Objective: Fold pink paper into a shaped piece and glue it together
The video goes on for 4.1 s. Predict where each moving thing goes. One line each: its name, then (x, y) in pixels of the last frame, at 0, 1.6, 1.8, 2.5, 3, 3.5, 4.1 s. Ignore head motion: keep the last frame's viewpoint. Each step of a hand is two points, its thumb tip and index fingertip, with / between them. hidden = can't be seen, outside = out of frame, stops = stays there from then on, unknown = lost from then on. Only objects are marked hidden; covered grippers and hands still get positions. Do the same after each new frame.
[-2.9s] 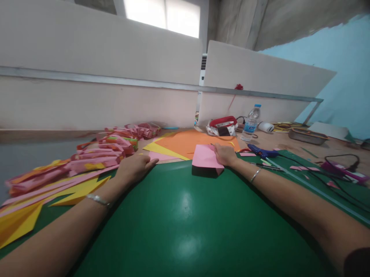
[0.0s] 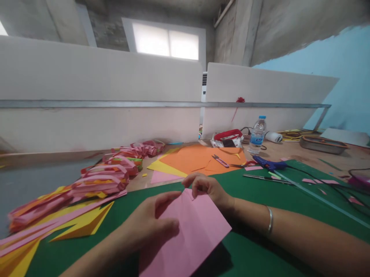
pink paper sheet: (190, 233) (172, 212) (165, 206) (183, 246) (188, 251) (193, 253) (192, 253)
left hand: (178, 216)/(185, 193) (161, 189)/(167, 194) unknown
right hand: (190, 202)/(196, 198) (188, 191)/(185, 179) (199, 199)/(186, 181) (201, 206)/(198, 204) (193, 203)/(194, 206) (189, 213)/(192, 215) (199, 215)/(197, 212)

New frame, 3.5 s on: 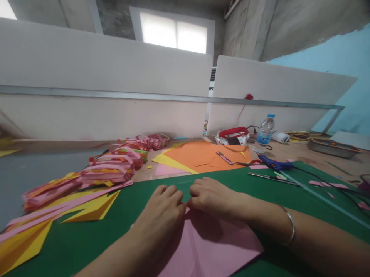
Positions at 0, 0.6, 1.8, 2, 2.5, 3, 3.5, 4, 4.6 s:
pink paper sheet: (197, 245) (195, 244) (189, 236) (189, 236) (188, 245) (189, 250) (188, 243) (179, 243) (193, 255)
left hand: (183, 214)/(183, 221) (177, 220)/(180, 221) (163, 207)/(154, 205) (163, 208)/(154, 205) (179, 207)/(171, 216) (180, 214)/(186, 209) (154, 224)/(156, 231) (128, 193)/(139, 192) (175, 221)/(174, 224)
right hand: (193, 207)/(196, 208) (202, 209)/(201, 206) (215, 193)/(203, 189) (212, 196)/(206, 193) (206, 198)/(202, 203) (202, 211)/(203, 211) (225, 222)/(226, 225) (217, 217)/(222, 222) (189, 212)/(189, 217)

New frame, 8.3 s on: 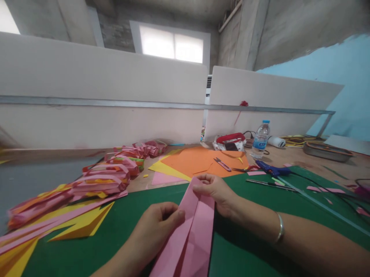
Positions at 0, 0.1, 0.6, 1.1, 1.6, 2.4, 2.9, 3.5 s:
pink paper sheet: (191, 235) (192, 229) (209, 222) (181, 226) (183, 224) (181, 228) (184, 225) (181, 230)
left hand: (188, 213)/(180, 228) (188, 215)/(178, 229) (175, 222)/(165, 247) (184, 205)/(190, 205) (177, 199)/(184, 195) (178, 199)/(185, 197) (183, 198)/(180, 189) (172, 212)/(176, 207)
right hand: (192, 186)/(196, 178) (196, 180)/(201, 173) (204, 174)/(207, 170) (190, 186)/(197, 167) (199, 201)/(195, 197) (193, 204)/(192, 200) (189, 210)/(182, 204) (194, 211)/(180, 206)

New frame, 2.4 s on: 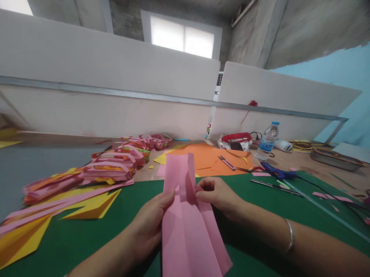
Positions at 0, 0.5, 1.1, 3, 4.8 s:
pink paper sheet: (186, 219) (190, 217) (186, 222) outside (198, 272)
left hand: (184, 192)/(191, 191) (191, 191)/(186, 183) (179, 203)/(182, 199) (167, 275)/outside unknown
right hand: (198, 198)/(198, 194) (195, 203)/(188, 197) (200, 204)/(186, 198) (202, 259)/(214, 268) (200, 259)/(211, 253)

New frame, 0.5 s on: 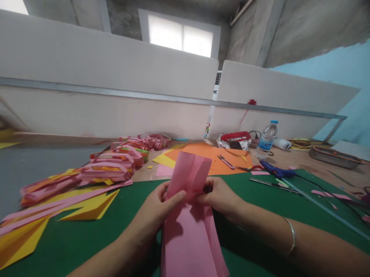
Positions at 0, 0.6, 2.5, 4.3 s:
pink paper sheet: (188, 217) (185, 221) outside (196, 271)
left hand: (189, 191)/(185, 182) (178, 203)/(181, 199) (166, 275)/outside unknown
right hand: (193, 203)/(187, 197) (198, 204)/(185, 198) (200, 259)/(213, 267) (199, 258)/(210, 253)

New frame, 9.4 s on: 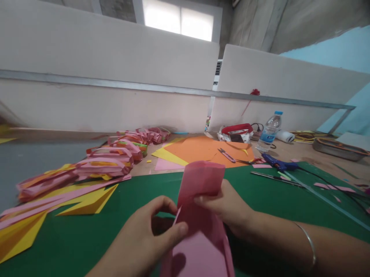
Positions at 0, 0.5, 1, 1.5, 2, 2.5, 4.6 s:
pink paper sheet: (198, 223) (198, 228) (201, 229) (197, 236) (189, 242) (185, 239) (196, 259)
left hand: (192, 217)/(180, 221) (182, 219)/(188, 215) (187, 219)/(186, 222) (187, 219)/(191, 214) (179, 233)/(187, 243) (175, 231)/(180, 233) unknown
right hand: (194, 203)/(189, 194) (195, 204)/(186, 194) (193, 209)/(187, 202) (193, 214)/(181, 207) (188, 236)/(179, 223) (203, 223)/(187, 226) (209, 233)/(198, 240)

